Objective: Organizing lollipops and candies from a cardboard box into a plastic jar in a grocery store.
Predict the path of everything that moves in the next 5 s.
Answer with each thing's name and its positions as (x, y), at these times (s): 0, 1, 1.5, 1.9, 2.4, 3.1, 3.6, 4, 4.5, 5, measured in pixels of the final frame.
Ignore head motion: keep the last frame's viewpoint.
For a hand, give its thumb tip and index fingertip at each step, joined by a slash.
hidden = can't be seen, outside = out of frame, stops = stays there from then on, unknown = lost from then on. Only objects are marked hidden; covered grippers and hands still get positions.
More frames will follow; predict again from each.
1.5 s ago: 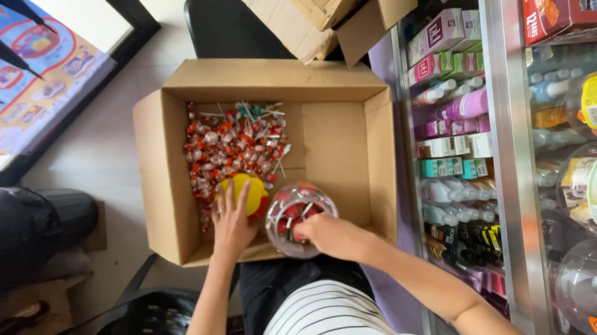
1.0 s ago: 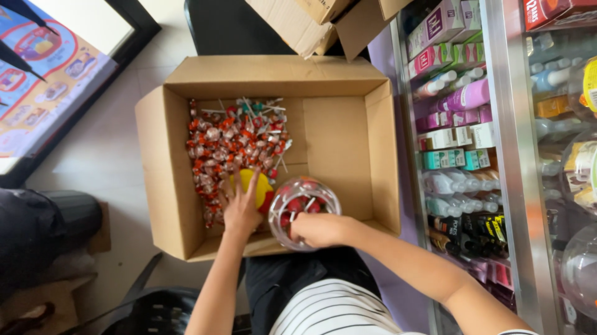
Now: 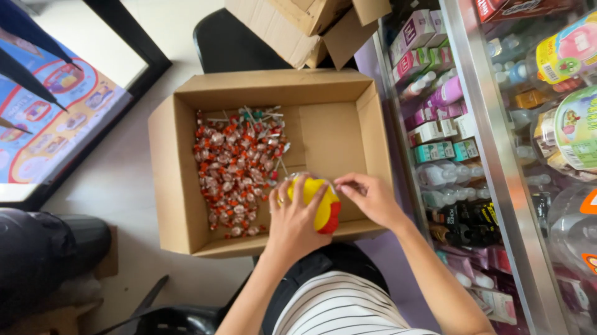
clear plastic jar of lollipops: (308, 205) (297, 209) (296, 207) (297, 209) (296, 208) (299, 208) (297, 208) (299, 207) (321, 217) (350, 219)
yellow and red flower-shaped lid: (312, 205) (300, 207) (301, 204) (302, 207) (303, 207) (304, 206) (303, 205) (306, 205) (325, 218) (363, 211)
left hand: (329, 232)/(325, 185) (266, 204)/(271, 189) (267, 205)/(273, 190) (267, 205)/(274, 190) (267, 203)/(275, 188) (270, 200)/(278, 186) (266, 201)/(274, 186) (269, 199)/(277, 185) (288, 219)/(298, 186) (328, 245)/(352, 172)
right hand: (342, 189)/(337, 184) (300, 248)/(272, 189) (300, 243)/(273, 195) (315, 247)/(270, 206) (321, 236)/(272, 208) (288, 215)/(308, 170) (328, 233)/(273, 204) (328, 236)/(279, 196) (322, 255)/(366, 204) (349, 256)/(398, 205)

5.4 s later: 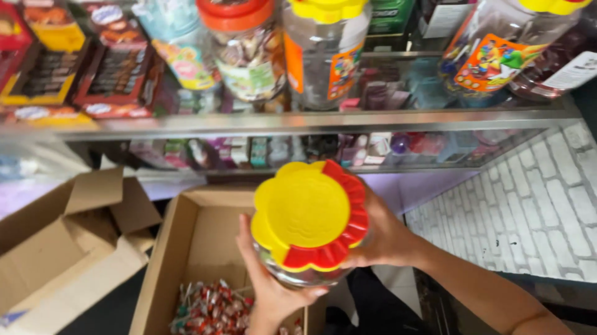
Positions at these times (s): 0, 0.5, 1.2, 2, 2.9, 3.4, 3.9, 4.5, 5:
clear plastic jar of lollipops: (306, 244) (432, 132) (451, 65) (447, 48) (417, 44) stops
yellow and red flower-shaped lid: (309, 214) (485, 40) outside outside outside stops
clear plastic jar with orange label: (323, 58) (323, 58) (323, 58) (323, 58) (296, 23) (310, 26) (312, 24) (303, 41) (310, 134)
yellow and red flower-shaped lid: (326, 7) (326, 7) (326, 7) (326, 7) outside outside outside (287, 17) (293, 115)
candy jar with cartoon label and yellow-red lid: (499, 48) (499, 48) (499, 48) outside outside stops
left hand: (326, 287)/(243, 217) (483, 129)/(389, 66) (493, 32)/(403, 8) (529, 12)/(419, 13) (323, 0)/outside outside (345, 13)/outside (335, 45)/(271, 20) unknown
right hand: (338, 267)/(332, 171) (512, 99)/(511, 30) (528, 16)/outside outside outside outside outside outside (290, 9)/outside

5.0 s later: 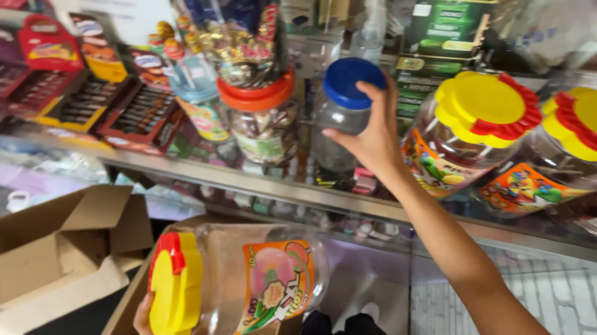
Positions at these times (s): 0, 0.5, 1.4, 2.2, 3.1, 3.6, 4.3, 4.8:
clear plastic jar with orange label: (313, 268) outside outside outside outside outside outside outside
yellow and red flower-shaped lid: (304, 254) (291, 334) outside outside outside outside outside outside
clear jar with blue lid: (345, 116) outside stops
right hand: (327, 133)/(362, 82) outside/(306, 258) outside outside outside outside outside outside

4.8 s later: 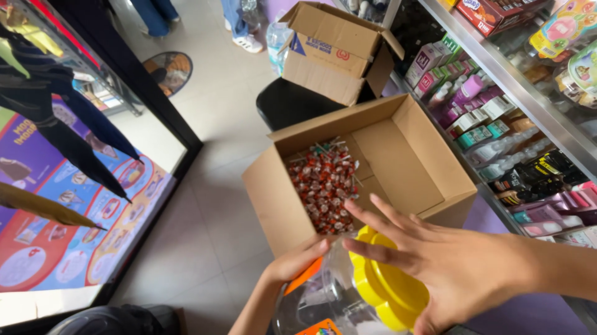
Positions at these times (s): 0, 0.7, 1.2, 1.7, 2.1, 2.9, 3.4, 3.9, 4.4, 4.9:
clear plastic jar with orange label: (322, 302) (339, 297) (338, 293) (330, 279) (347, 266) (423, 187) (406, 198) (408, 205) stops
yellow and red flower-shaped lid: (390, 279) (402, 263) (416, 283) (424, 187) (415, 196) (435, 184) stops
left hand: (326, 245)/(354, 244) (338, 236)/(350, 247) (343, 229)/(364, 241) (291, 237)/(314, 235) (302, 242)/(324, 237) (405, 178)/(380, 157) (343, 218)/(341, 215) (347, 224)/(348, 217) (347, 231)/(346, 221) (338, 230)/(339, 217)
right hand: outside/(339, 253) (407, 302)/(386, 202) outside/(394, 261) (420, 187)/(437, 162) (401, 210)/(400, 180) (472, 193)/(445, 159) (440, 215)/(435, 192) (438, 214)/(437, 200) (434, 217)/(435, 199) (434, 218)/(434, 199)

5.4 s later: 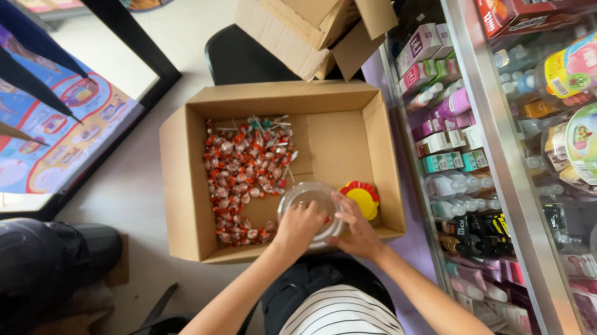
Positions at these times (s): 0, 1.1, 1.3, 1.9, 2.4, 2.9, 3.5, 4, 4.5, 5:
few red-wrapped candies: (323, 220) (301, 223) (301, 223) hidden hidden hidden hidden hidden hidden hidden
left hand: (314, 223)/(318, 216) (232, 167)/(238, 150) (227, 149)/(232, 140) (324, 227)/(346, 206) (283, 172)/(286, 162) (258, 188)/(249, 182) (248, 203)/(247, 188) (245, 182)/(242, 178) (323, 217)/(328, 211) (251, 205)/(244, 188)
right hand: (325, 239)/(332, 213) (355, 210)/(357, 203) (356, 210)/(359, 203) (355, 208)/(358, 201) (355, 207)/(358, 200) (353, 208)/(356, 201) (353, 207)/(355, 201) (352, 207)/(353, 204) stops

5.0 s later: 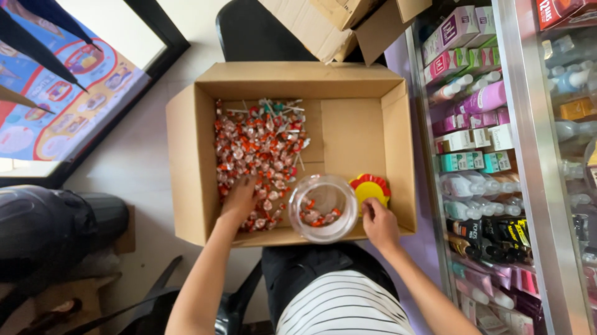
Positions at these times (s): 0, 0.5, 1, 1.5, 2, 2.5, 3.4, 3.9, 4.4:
left hand: (262, 192)/(255, 175) (242, 180)/(247, 175) (338, 221)/(325, 218) (327, 213)/(327, 215) (253, 173)/(252, 167) (259, 218)/(262, 203) (258, 214)/(254, 207) (322, 214)/(321, 213) (291, 178)/(291, 177)
right hand: (364, 204)/(365, 202) (364, 205)/(365, 203) (363, 204)/(364, 201) (361, 201)/(362, 198) (352, 210)/(350, 176) stops

